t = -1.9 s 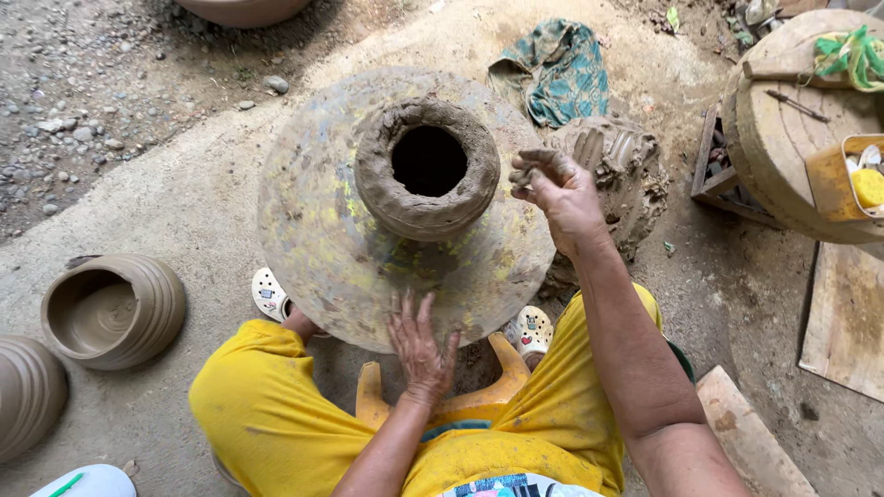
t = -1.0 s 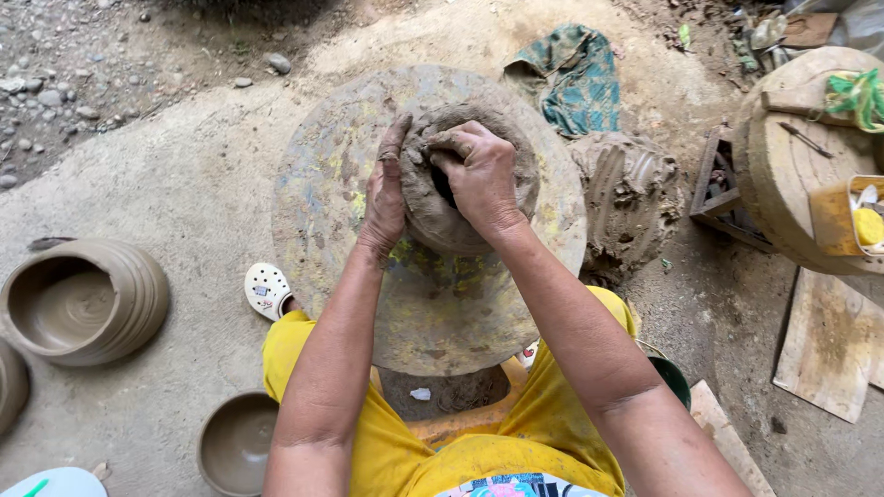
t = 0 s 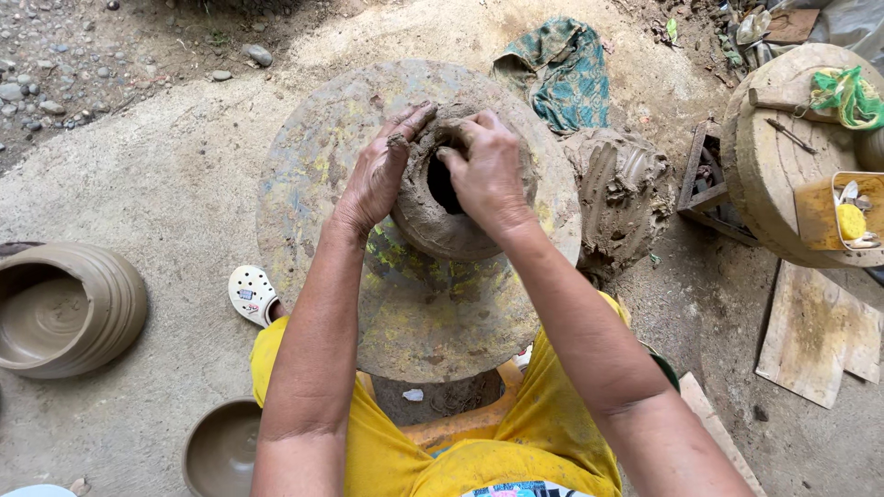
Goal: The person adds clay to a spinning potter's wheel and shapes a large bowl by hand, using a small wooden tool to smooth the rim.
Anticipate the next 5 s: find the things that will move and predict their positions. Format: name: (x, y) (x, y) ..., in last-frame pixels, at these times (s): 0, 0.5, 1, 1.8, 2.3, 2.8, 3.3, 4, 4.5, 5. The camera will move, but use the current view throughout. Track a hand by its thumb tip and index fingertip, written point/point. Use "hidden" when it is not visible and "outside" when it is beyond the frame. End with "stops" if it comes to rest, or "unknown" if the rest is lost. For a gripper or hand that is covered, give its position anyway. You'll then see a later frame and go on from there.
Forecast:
round paint-flecked potter's wheel: (420, 221) (420, 221) (420, 221) (420, 198) (396, 186) (387, 198) (385, 210) (409, 215) (399, 220) (393, 213)
tall wet clay pot: (460, 182) (456, 175) (457, 174) (449, 168) (449, 168) (449, 168) (449, 168) (449, 168) (425, 166) (395, 180)
left hand: (402, 137)/(430, 104) (359, 132)/(386, 75) (316, 118)/(360, 92) (360, 244)/(332, 208) (386, 362)/(373, 301) (352, 394)/(360, 319) (350, 382)/(367, 315) (407, 353)/(396, 319) (267, 233)/(209, 231) (456, 393)/(454, 385)
right hand: (444, 152)/(445, 131) (422, 189)/(420, 183) (400, 139)/(404, 144) outside (769, 200)/(767, 189) (680, 245)/(717, 210) (586, 382)/(584, 378) (615, 378)/(615, 381) (430, 246)/(407, 187) (428, 142)/(433, 73)

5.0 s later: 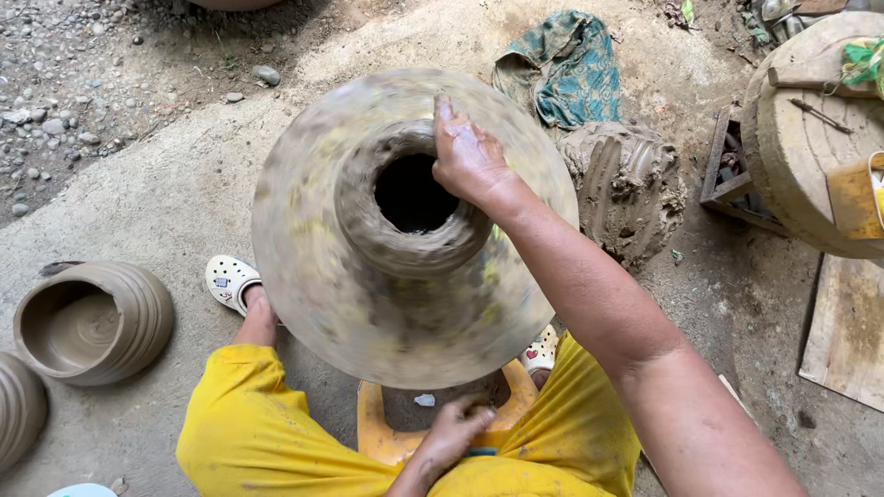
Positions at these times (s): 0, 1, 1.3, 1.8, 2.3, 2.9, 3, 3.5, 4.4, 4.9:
round paint-flecked potter's wheel: (416, 228) (415, 228) (415, 228) (416, 218) (409, 214) (402, 217) (402, 216) (399, 215) (375, 223) (384, 218)
tall wet clay pot: (414, 200) (444, 193) (436, 187) (422, 185) (418, 186) (430, 178) (430, 175) (432, 166) (422, 182) (412, 180)
left hand: (484, 407)/(481, 397) (492, 419)/(486, 398) (493, 419)/(483, 399) (485, 424)/(478, 401) (263, 265)/(219, 265) (309, 309)/(252, 312) (296, 288)/(236, 288) (312, 289)/(252, 287) (306, 127)/(376, 111) (340, 250)/(343, 219)
right hand: (445, 162)/(448, 94) (458, 148)/(465, 95) (458, 145)/(461, 80) (455, 144)/(462, 81) (457, 152)/(467, 90) (468, 148)/(480, 90) (469, 147)/(481, 92) (470, 139)/(474, 117) (467, 145)/(453, 97) (439, 137)/(425, 111)

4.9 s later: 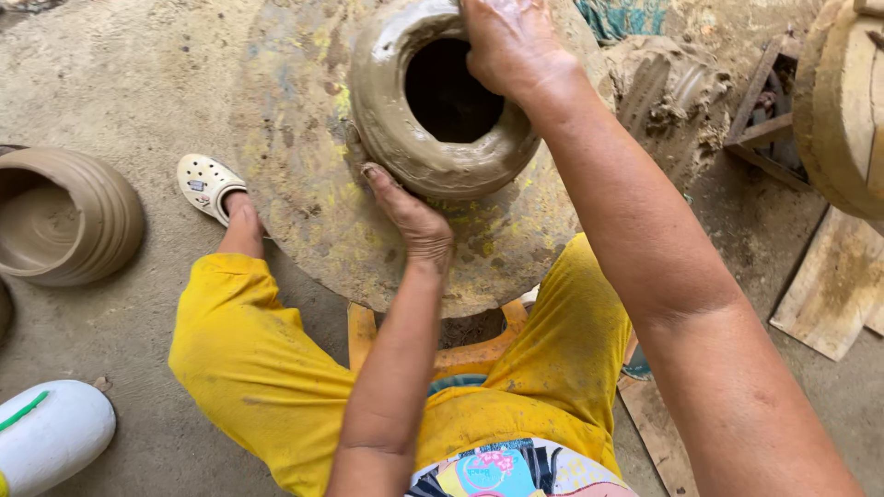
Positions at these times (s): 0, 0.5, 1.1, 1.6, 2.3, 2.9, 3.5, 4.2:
round paint-flecked potter's wheel: (418, 138) (430, 135) (437, 143) (435, 142) (434, 145) (434, 140) (427, 138) (434, 141)
tall wet clay pot: (447, 97) (450, 94) (453, 107) (460, 111) (458, 106) (453, 106) (457, 101) (452, 110)
left hand: (360, 170)/(360, 134) (371, 181)/(373, 147) (319, 220)/(274, 240) (500, 357)/(491, 335) (350, 249)/(285, 251) (453, 317)/(449, 307) (498, 353)/(483, 329) (493, 357)/(481, 330)

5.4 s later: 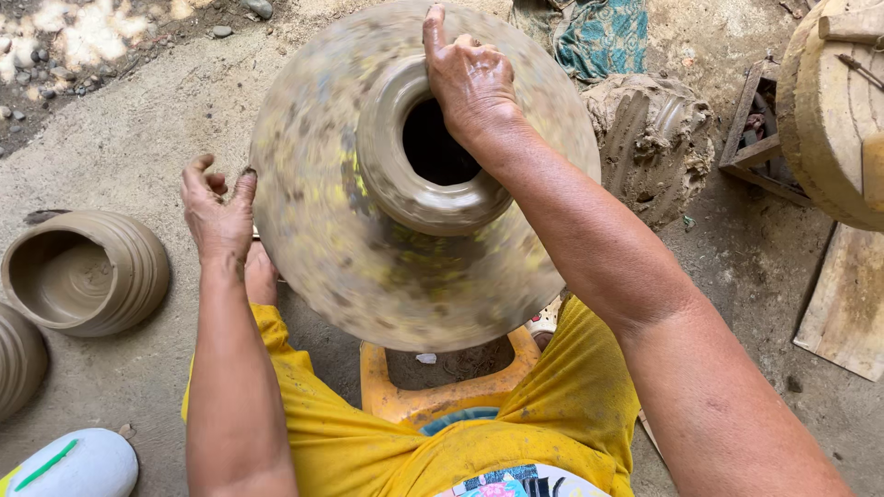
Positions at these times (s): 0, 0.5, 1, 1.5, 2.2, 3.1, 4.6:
round paint-flecked potter's wheel: (425, 177) (426, 172) (421, 175) (424, 176) (420, 171) (421, 171) (373, 164)
tall wet clay pot: (437, 146) (439, 150) (445, 148) (438, 142) (438, 147) (437, 139) (472, 181)
left hand: (263, 184)/(227, 171) (369, 294)/(329, 300) (303, 263)/(254, 265) (393, 316)/(356, 318) (346, 280)/(285, 280) (308, 266)/(288, 262) (368, 399)/(365, 375)
right hand: (463, 83)/(446, 1) (476, 95)/(458, 11) (480, 98)/(470, 17) (476, 94)/(469, 14) (477, 98)/(473, 22) (477, 98)/(475, 24) (595, 349)/(594, 348)

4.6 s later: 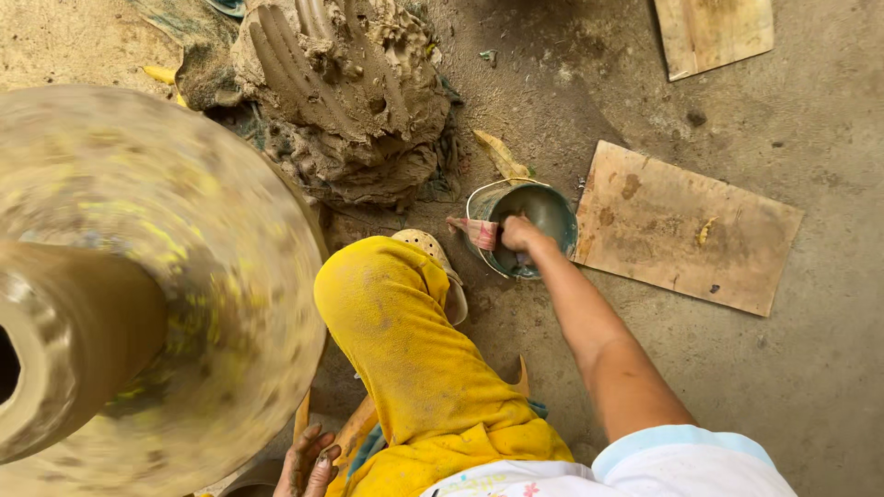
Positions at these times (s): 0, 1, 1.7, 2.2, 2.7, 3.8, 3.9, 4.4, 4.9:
small flat wooden tool: hidden (510, 233) (536, 238) stops
small pink cloth strip: (478, 232) (478, 232) (477, 164) (567, 207) hidden hidden hidden hidden (554, 217)
left hand: (323, 456)/(313, 433) (321, 452)/(309, 428) (323, 448)/(310, 425) (329, 450)/(316, 429) (327, 461)/(315, 439) (322, 458)/(307, 435) (323, 459)/(310, 436) (325, 460)/(311, 437) (292, 466)/(265, 392)
right hand: (503, 239)/(505, 236) (511, 255)/(515, 242) (487, 196)/(484, 175) (541, 212)/(545, 192) (490, 213)/(485, 213) (501, 219)/(504, 217) (502, 222)/(502, 219) (496, 196)/(498, 209) (549, 195)/(541, 208)

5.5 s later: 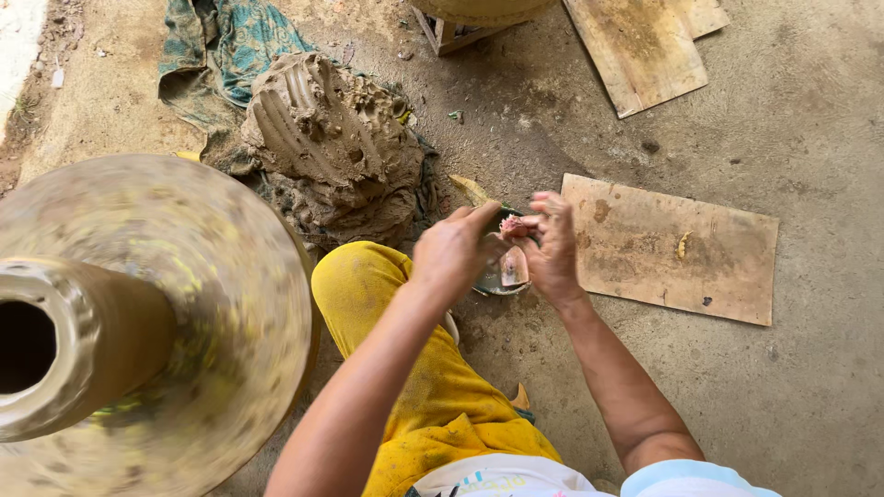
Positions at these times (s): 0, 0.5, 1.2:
small pink cloth strip: (515, 226) (546, 244) (521, 203)
left hand: (496, 243)/(496, 208) (548, 237)/(551, 227) (536, 138)/(539, 117)
right hand: (512, 234)/(528, 210) (509, 266)/(497, 257) (509, 265)/(491, 243)

